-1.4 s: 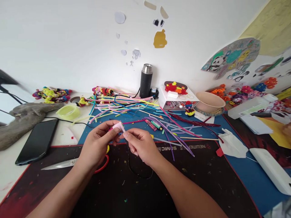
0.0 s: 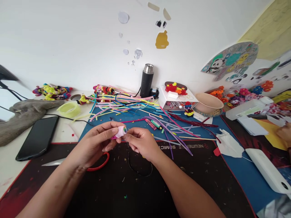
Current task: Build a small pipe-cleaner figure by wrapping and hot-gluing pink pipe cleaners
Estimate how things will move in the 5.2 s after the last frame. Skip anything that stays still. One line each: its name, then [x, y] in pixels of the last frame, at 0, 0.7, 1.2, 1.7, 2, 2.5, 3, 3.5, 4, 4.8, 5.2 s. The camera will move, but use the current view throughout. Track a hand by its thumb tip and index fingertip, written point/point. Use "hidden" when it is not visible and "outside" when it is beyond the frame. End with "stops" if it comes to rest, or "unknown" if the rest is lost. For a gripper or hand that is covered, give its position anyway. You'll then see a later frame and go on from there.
pink and magenta pipe-cleaner figure: [120, 131] [119, 149] [117, 143] [118, 142] [118, 141] [114, 132] [116, 127] [116, 127] [116, 126] [123, 128] [123, 129]
left hand: [120, 128]/[122, 129] [126, 153]/[120, 150] [121, 147]/[120, 142] [122, 144]/[121, 140] [121, 143]/[121, 139] [122, 134]/[119, 129] [123, 126]/[120, 124] [120, 127]/[121, 123] [122, 125]/[119, 121] [125, 122]/[120, 127] [122, 123]/[119, 128]
right hand: [120, 133]/[124, 139] [118, 142]/[125, 146] [124, 138]/[124, 142] [126, 133]/[126, 138] [126, 133]/[126, 138] [125, 135]/[125, 140] [124, 133]/[125, 138] [127, 129]/[126, 134] [124, 130]/[123, 136] [122, 132]/[123, 138] [121, 132]/[124, 139]

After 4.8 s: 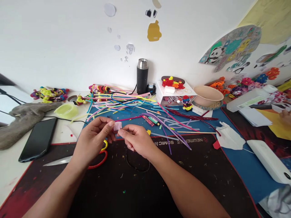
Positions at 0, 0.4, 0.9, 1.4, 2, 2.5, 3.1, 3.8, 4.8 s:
left hand: [118, 121]/[115, 126] [115, 121]/[114, 126] [118, 121]/[115, 131] [122, 132]/[119, 126] [124, 129]/[119, 127] [122, 129]/[120, 128] [119, 126]/[117, 138] [121, 129]/[120, 138] [118, 131]/[122, 128]
right hand: [116, 130]/[118, 136] [115, 130]/[119, 137] [116, 130]/[117, 130] [119, 126]/[121, 132] [119, 126]/[119, 130] [119, 129]/[118, 131] [118, 130]/[123, 135] [120, 128]/[122, 132] [121, 124]/[120, 134]

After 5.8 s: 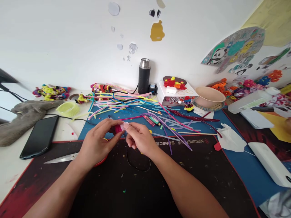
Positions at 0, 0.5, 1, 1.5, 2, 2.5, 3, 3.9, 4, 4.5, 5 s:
pink and magenta pipe-cleaner figure: [120, 128] [120, 127] [121, 129] [119, 127] [120, 129] [122, 133] [119, 128] [137, 148] [140, 149] [145, 159] [100, 116]
yellow hot glue gun: [150, 132] [150, 132] [150, 132] [150, 132] [150, 132] [150, 132] [150, 132] [141, 133] [141, 133] [144, 133] [141, 123]
left hand: [121, 130]/[124, 124] [122, 130]/[124, 124] [121, 130]/[125, 125] [122, 129]/[121, 125] [123, 131]/[123, 128] [124, 135]/[127, 131] [124, 129]/[122, 126] [142, 152]/[141, 146] [143, 154]/[143, 148] [144, 165]/[149, 158] [102, 118]/[102, 115]
right hand: [123, 123]/[122, 134] [124, 123]/[122, 133] [123, 123]/[123, 133] [125, 122]/[123, 134] [123, 126]/[123, 126] [126, 126]/[126, 128] [130, 122]/[130, 126] [144, 137]/[145, 146] [143, 137]/[145, 147] [144, 135]/[145, 142] [141, 124]/[140, 133]

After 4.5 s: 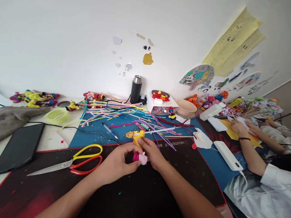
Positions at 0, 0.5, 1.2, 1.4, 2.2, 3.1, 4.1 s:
pink and magenta pipe-cleaner figure: [140, 158] [102, 121] [107, 125] [108, 127] stops
yellow hot glue gun: [137, 137] [136, 127] [133, 117] [134, 122] [132, 125] [130, 128] [131, 128]
left hand: [139, 162]/[143, 156] [106, 123]/[103, 120] [111, 124]/[109, 123] [113, 126]/[110, 125] [112, 127]/[110, 126] stops
right hand: [138, 138]/[138, 145] [136, 127]/[135, 137] [137, 119]/[129, 126] [137, 122]/[129, 130] [128, 128]/[127, 138] [127, 132]/[133, 143] [127, 132]/[133, 143]

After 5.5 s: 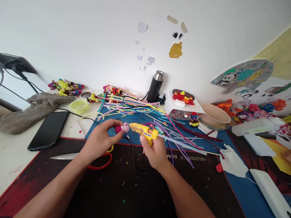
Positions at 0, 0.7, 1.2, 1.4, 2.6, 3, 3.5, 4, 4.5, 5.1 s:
pink and magenta pipe-cleaner figure: [122, 129] [115, 121] [117, 123] [119, 125] [126, 136] [128, 139] [129, 141] [130, 142] [127, 139] [127, 129]
yellow hot glue gun: [145, 131] [148, 127] [151, 137] [150, 138] [141, 158] stops
left hand: [126, 129]/[125, 127] [119, 123]/[116, 119] [121, 124]/[119, 121] [122, 126]/[121, 123] [132, 140]/[131, 134] [133, 144]/[133, 139] [134, 144]/[133, 142] [134, 143]/[133, 145] [131, 139]/[130, 141] [130, 131]/[129, 127]
right hand: [140, 135]/[145, 149] [144, 130]/[141, 138] [150, 134]/[144, 140] [150, 135]/[143, 141] [129, 144]/[132, 131] [130, 145]/[131, 134] [130, 144]/[131, 137] [130, 145]/[131, 140] [129, 139]/[128, 136] [129, 129]/[128, 129]

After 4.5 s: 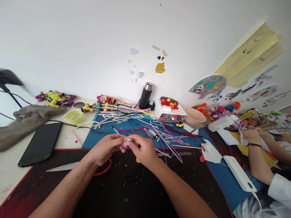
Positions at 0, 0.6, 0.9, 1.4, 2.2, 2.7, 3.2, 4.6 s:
pink and magenta pipe-cleaner figure: [126, 142] [125, 133] [128, 135] [127, 136] [128, 136] [129, 134] [127, 136] [127, 137]
left hand: [131, 140]/[129, 143] [129, 134]/[127, 131] [131, 136]/[127, 135] [134, 138]/[129, 133] [134, 141]/[131, 133] [135, 140]/[129, 133] [134, 141]/[130, 133] [131, 138]/[130, 135]
right hand: [128, 141]/[126, 139] [127, 133]/[126, 134] [130, 134]/[129, 136] [131, 135]/[129, 136] [134, 132]/[131, 138] [132, 133]/[131, 135] [130, 137]/[129, 136] [133, 137]/[131, 138]

